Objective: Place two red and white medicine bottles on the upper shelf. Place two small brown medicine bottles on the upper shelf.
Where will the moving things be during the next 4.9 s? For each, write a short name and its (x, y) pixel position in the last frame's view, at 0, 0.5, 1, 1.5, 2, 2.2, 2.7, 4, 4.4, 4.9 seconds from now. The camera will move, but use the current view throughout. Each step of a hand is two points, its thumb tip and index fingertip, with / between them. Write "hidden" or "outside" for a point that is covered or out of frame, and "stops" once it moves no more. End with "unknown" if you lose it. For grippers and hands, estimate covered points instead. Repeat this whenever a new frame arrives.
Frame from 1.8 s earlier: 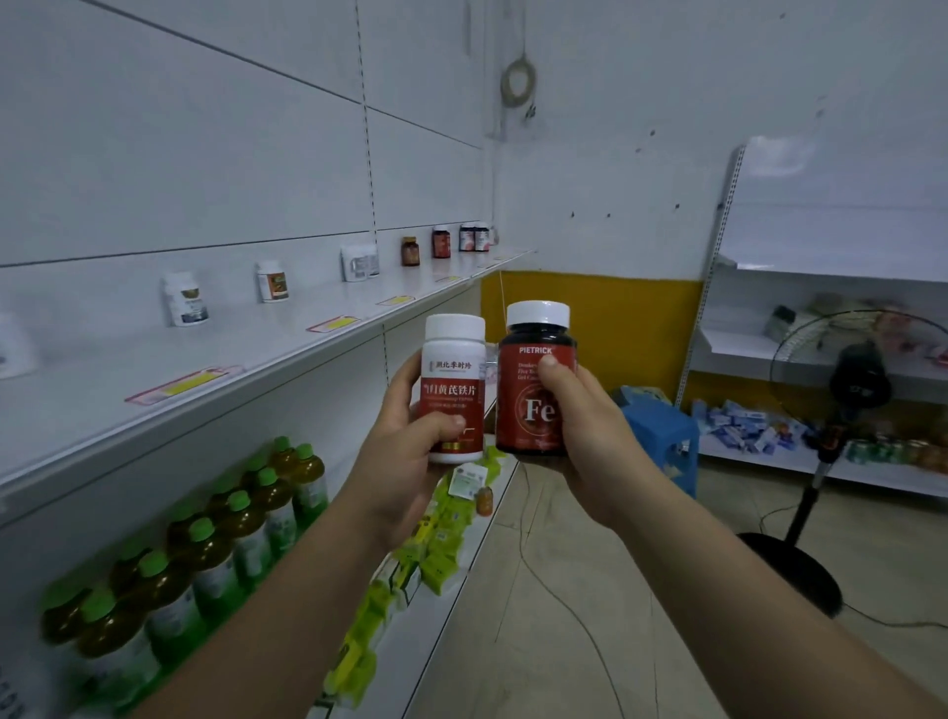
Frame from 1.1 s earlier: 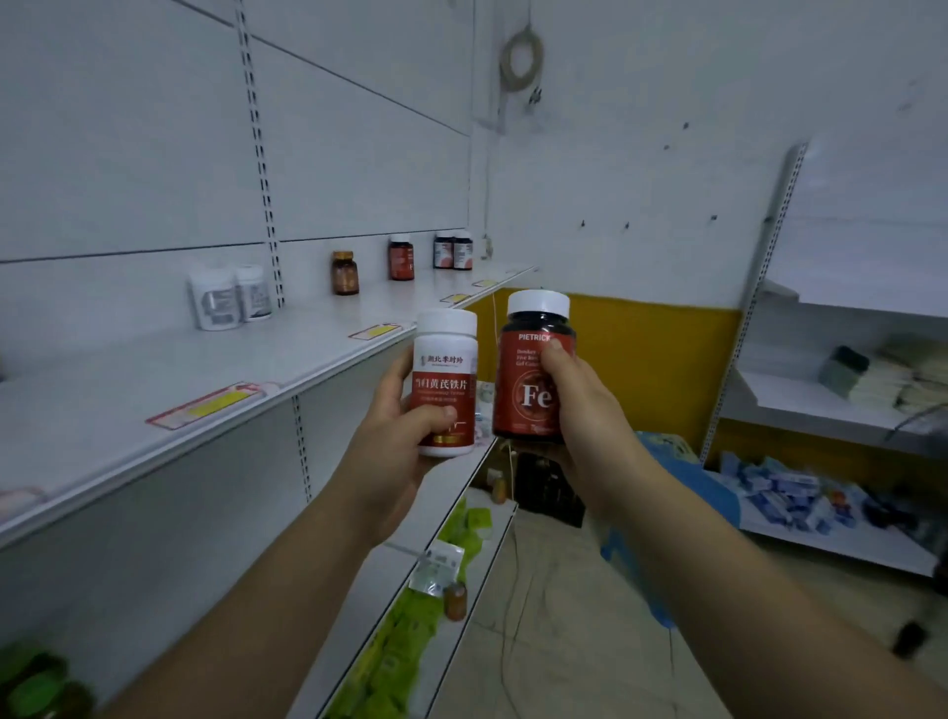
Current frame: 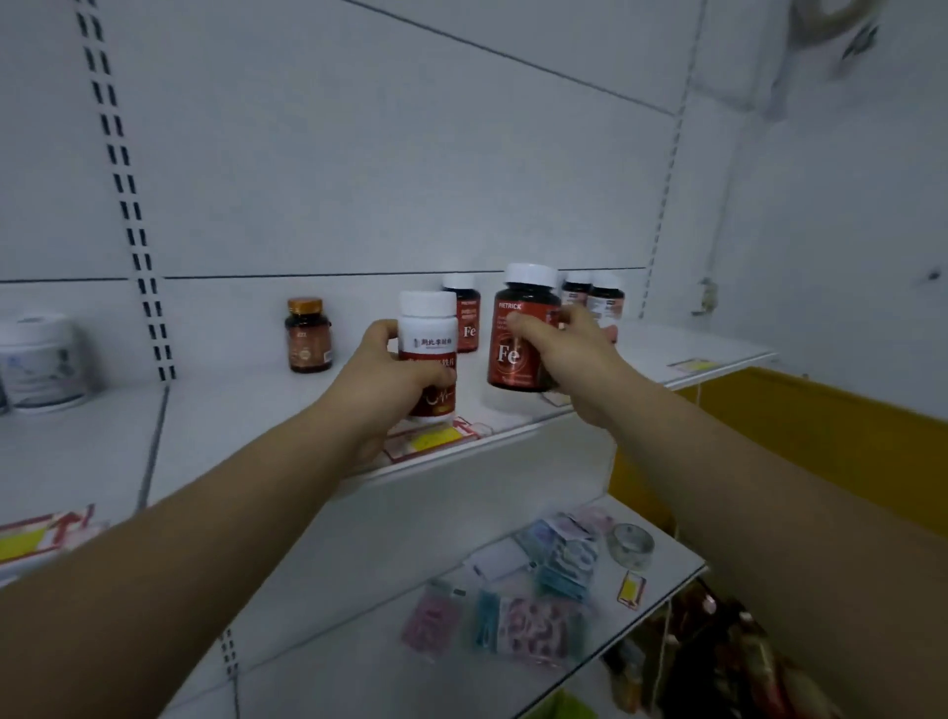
white medicine bottle with red label: (428, 354) (509, 341) (514, 337) (514, 333) (497, 312) (353, 337) hidden hidden hidden hidden
dark bottle with red Fe label: (524, 328) (515, 327) (499, 316) (505, 312) (503, 312) (503, 312) hidden hidden hidden hidden
left hand: (452, 371)/(423, 326) (502, 362)/(468, 328) (502, 371)/(465, 340) (502, 374)/(465, 343) (436, 370)/(407, 339) (312, 439)/(275, 388) unknown
right hand: (505, 312)/(535, 309) (512, 327)/(523, 301) (497, 328)/(508, 297) (496, 288)/(508, 263) (412, 309)/(403, 283) (246, 328)/(244, 304) unknown

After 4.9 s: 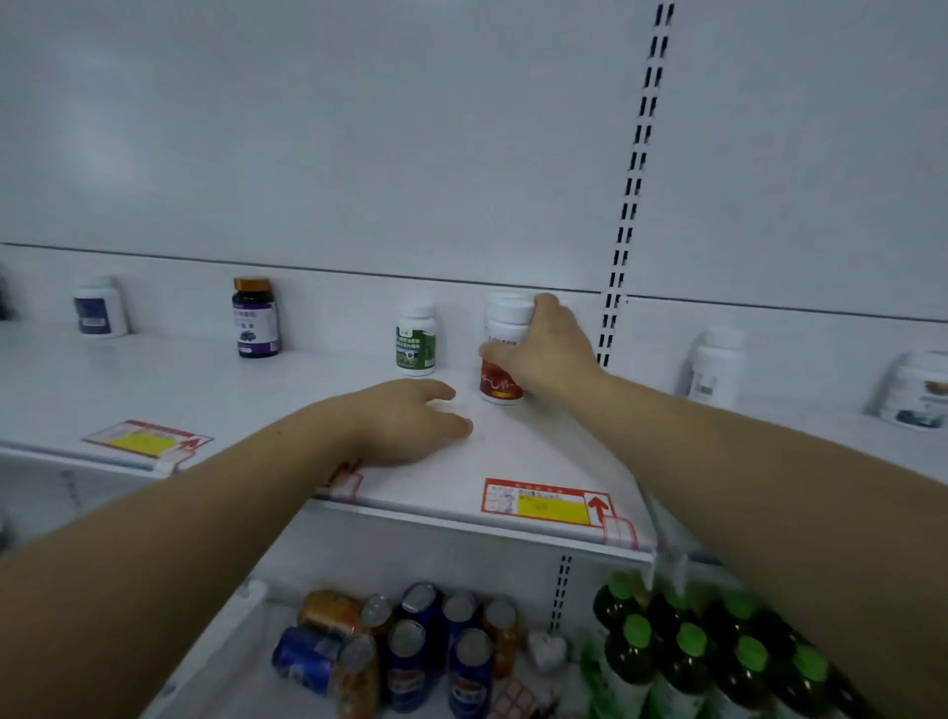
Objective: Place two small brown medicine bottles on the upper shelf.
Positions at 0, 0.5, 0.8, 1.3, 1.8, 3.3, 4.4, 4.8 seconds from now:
left hand: (476, 418)/(458, 386) outside outside outside outside outside outside outside
right hand: (478, 345)/(526, 309) outside/(19, 281) outside outside outside outside outside outside

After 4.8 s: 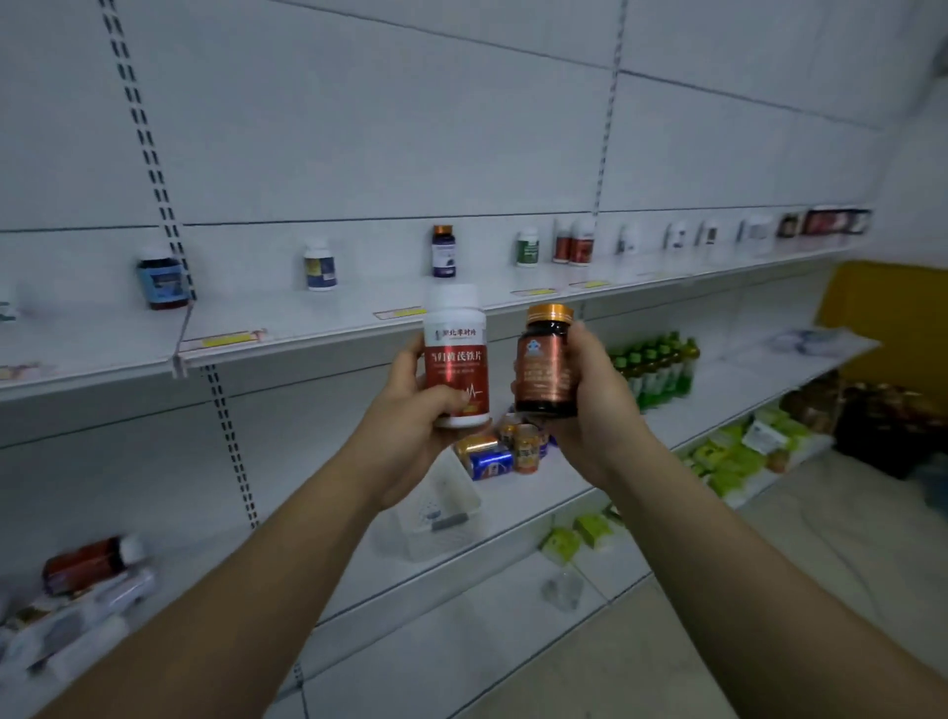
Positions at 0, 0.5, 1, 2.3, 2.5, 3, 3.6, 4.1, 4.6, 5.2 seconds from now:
white medicine bottle with red label: (455, 357) (608, 298) (636, 253) (616, 243) (604, 242) stops
small brown bottle with gold cap: (547, 360) (665, 306) (673, 259) (630, 248) (627, 247) (628, 246) (655, 232) (763, 231) (828, 233) (831, 229)
left hand: (464, 404)/(448, 336) (617, 328)/(602, 275) (640, 271)/(639, 235) (621, 252)/(606, 210) (609, 251)/(592, 211) (599, 251)/(584, 211) (644, 228)/(629, 197) (773, 238)/(749, 224) (836, 244)/(819, 234) (834, 239)/(815, 236)
right hand: (560, 326)/(528, 339) (681, 282)/(659, 288) (683, 240)/(673, 238) (633, 237)/(625, 232) (631, 236)/(621, 232) (630, 238)/(620, 231) (657, 224)/(656, 216) (768, 222)/(764, 217) (832, 224)/(830, 220) (834, 221)/(834, 216)

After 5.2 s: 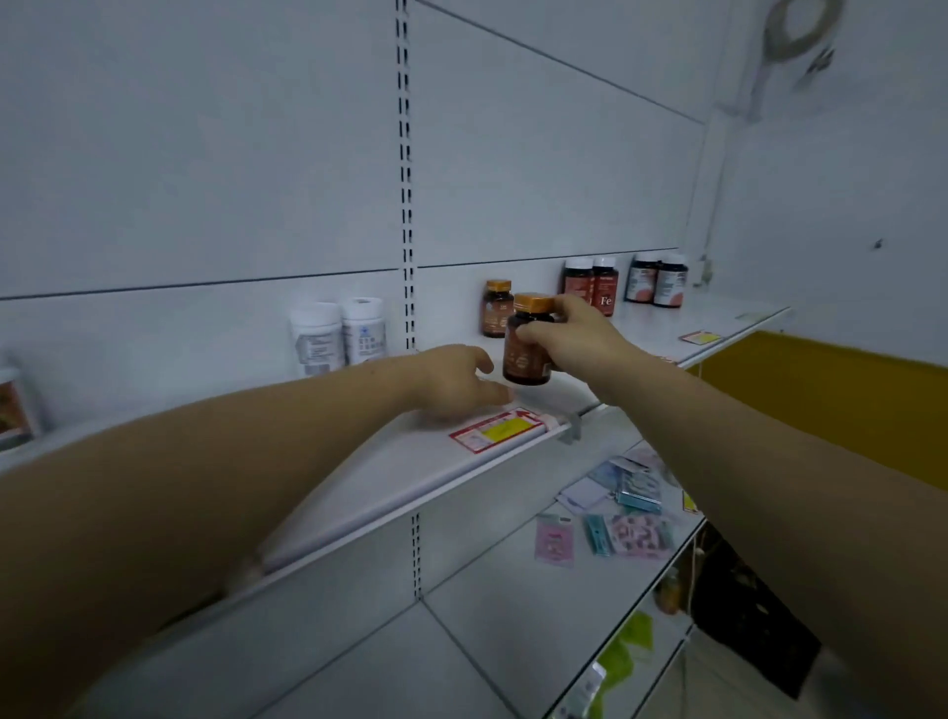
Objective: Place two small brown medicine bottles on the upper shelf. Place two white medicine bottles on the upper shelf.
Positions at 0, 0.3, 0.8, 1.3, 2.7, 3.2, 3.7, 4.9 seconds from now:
small brown bottle with gold cap: (530, 340) (543, 332) (525, 315) (520, 306) hidden hidden hidden hidden
left hand: (517, 387)/(493, 361) (558, 358)/(505, 347) (562, 353)/(508, 347) (563, 347)/(512, 339) unknown
right hand: (517, 325)/(530, 304) (551, 319)/(557, 300) (540, 311)/(537, 270) (533, 305)/(521, 276) unknown

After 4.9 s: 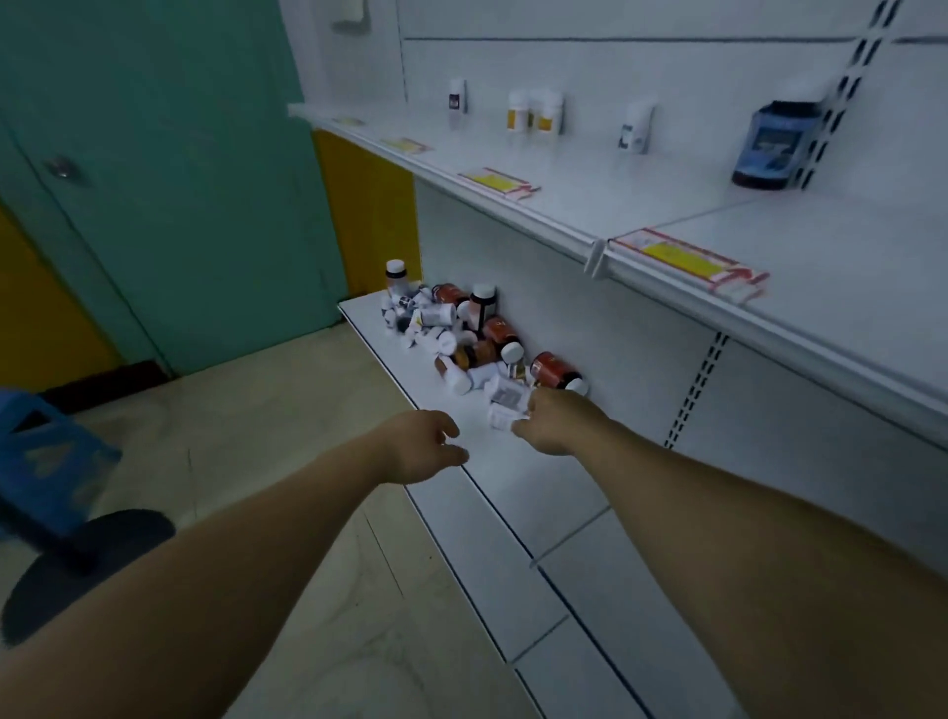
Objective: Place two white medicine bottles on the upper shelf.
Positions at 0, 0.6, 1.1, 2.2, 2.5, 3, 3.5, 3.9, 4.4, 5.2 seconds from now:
wide white bottle with grey label: (508, 394) (508, 394) (515, 394) (392, 262) (375, 255) (331, 280) outside hidden hidden hidden
small white bottle with green print: (504, 420) (504, 420) (508, 412) (402, 302) (361, 286) (305, 335) hidden hidden hidden hidden
left hand: (470, 451)/(458, 430) (455, 379)/(464, 364) (505, 400)/(516, 392) (377, 252)/(398, 267) (358, 243)/(383, 255) (314, 262)/(351, 246) (86, 674)/outside unknown
right hand: (507, 415)/(526, 408) (496, 395)/(513, 398) (505, 401)/(520, 411) (414, 290)/(411, 286) (374, 265)/(376, 268) (306, 304)/(343, 301) unknown

